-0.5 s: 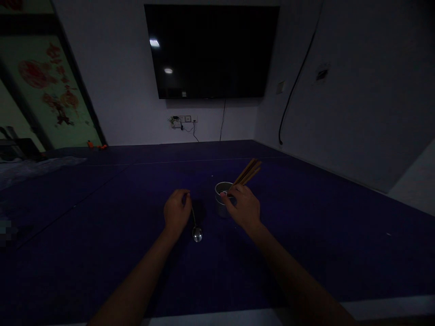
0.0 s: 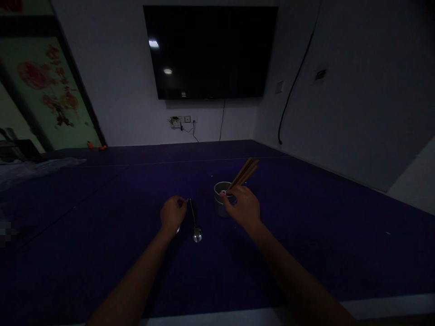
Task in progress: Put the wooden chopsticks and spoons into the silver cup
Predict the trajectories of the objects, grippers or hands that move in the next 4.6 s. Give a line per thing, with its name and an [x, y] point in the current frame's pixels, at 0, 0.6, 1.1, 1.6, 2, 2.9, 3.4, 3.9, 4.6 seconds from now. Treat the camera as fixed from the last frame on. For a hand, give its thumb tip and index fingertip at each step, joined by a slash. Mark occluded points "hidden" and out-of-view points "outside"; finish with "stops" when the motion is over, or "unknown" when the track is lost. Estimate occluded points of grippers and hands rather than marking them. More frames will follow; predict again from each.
metal spoon: [182, 216] [183, 214] [184, 207] [182, 198] [181, 189] [192, 192] [198, 195] [192, 185] [205, 189]
left hand: [186, 202]/[186, 203] [184, 210]/[182, 210] [183, 209]/[181, 212] [178, 206]/[178, 210] [181, 191]/[183, 192] [188, 187]/[188, 191] [187, 185]/[188, 189] [180, 184]/[180, 187] [192, 188]/[197, 186]
right hand: [222, 193]/[225, 195] [223, 192]/[228, 195] [226, 191]/[229, 192] [208, 212]/[207, 214] [200, 225]/[199, 226] [203, 214]/[202, 202] [212, 204]/[208, 202] [216, 204]/[213, 194] [243, 189]/[238, 184]

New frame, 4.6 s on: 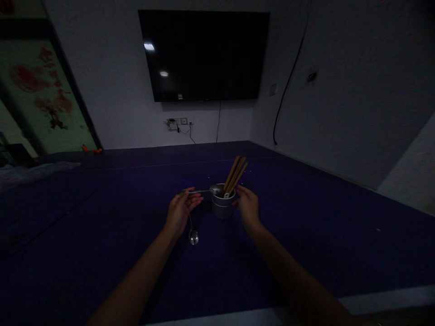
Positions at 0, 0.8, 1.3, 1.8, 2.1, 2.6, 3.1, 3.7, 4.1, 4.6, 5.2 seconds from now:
metal spoon: [201, 191] [209, 184] hidden hidden hidden hidden hidden hidden hidden hidden hidden
metal spoon: [192, 225] [192, 225] [192, 225] [192, 225] [192, 225] [191, 224] [190, 223] [179, 195] stops
left hand: [189, 190]/[194, 188] [209, 181]/[209, 185] [215, 184]/[212, 185] [192, 205]/[185, 214] [195, 210]/[187, 217] [194, 213]/[189, 218] [191, 214]/[188, 217] [180, 188]/[183, 194] [180, 188]/[181, 189] [184, 191]/[182, 191] [185, 191]/[181, 191]

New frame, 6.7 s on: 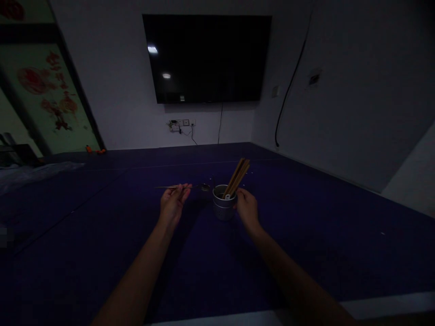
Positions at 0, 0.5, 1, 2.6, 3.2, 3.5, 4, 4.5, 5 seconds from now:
silver cup: [224, 203] [224, 202] [223, 202] [226, 203] [224, 202] [223, 202] [235, 189] [271, 190] [270, 189]
metal spoon: [184, 187] [200, 190] [205, 189] [217, 187] hidden hidden hidden hidden hidden
left hand: [183, 185]/[180, 188] [207, 191]/[203, 192] [205, 188]/[208, 190] [221, 192]/[222, 201] [195, 198]/[196, 193] [185, 199]/[187, 197] stops

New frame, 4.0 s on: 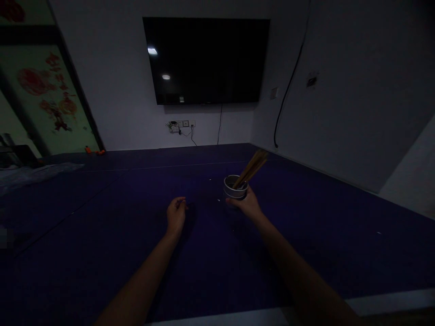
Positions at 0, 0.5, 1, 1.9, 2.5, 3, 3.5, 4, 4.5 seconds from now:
silver cup: [235, 190] [271, 191] stops
left hand: [185, 200]/[186, 199] [185, 201]/[187, 199] [186, 201]/[188, 200] [202, 214]/[206, 211] [202, 215]/[207, 215] [201, 217]/[207, 218] stops
right hand: [227, 200]/[236, 184] [258, 193]/[276, 187] [255, 193]/[282, 184] [210, 213]/[203, 211] [210, 217]/[203, 216] stops

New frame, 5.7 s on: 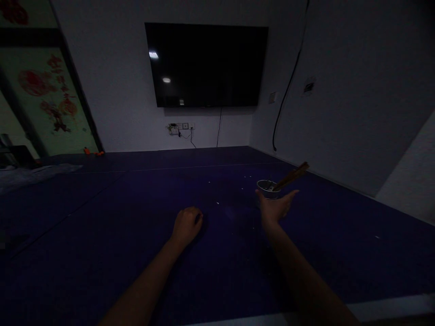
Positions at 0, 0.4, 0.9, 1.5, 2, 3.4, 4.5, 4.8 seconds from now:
silver cup: [267, 192] [267, 193] [251, 188] [202, 207] [193, 206] [193, 212] stops
bunch of wooden chopsticks: [289, 178] [289, 178] [289, 178] [289, 178] [289, 178] [289, 178] [202, 181] [202, 182]
left hand: [201, 217]/[203, 218] [200, 216]/[202, 217] [201, 212]/[201, 211] [212, 218]/[190, 189] [201, 211]/[181, 188] [204, 204]/[188, 177] [206, 197]/[201, 187] [205, 195]/[201, 190]
right hand: [257, 189]/[298, 192] [255, 194]/[280, 189] [242, 192]/[257, 183] [202, 221]/[204, 201] [199, 222]/[203, 197] [202, 221]/[203, 199] stops

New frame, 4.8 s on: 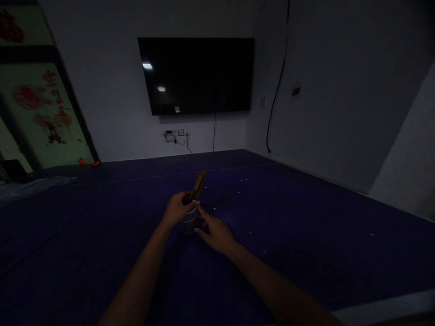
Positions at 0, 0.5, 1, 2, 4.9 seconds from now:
bunch of wooden chopsticks: [197, 188] [194, 189] [189, 188] [171, 183] hidden
left hand: [200, 202]/[196, 197] [198, 201]/[194, 199] [195, 199]/[194, 196] [180, 185]/[182, 190] unknown

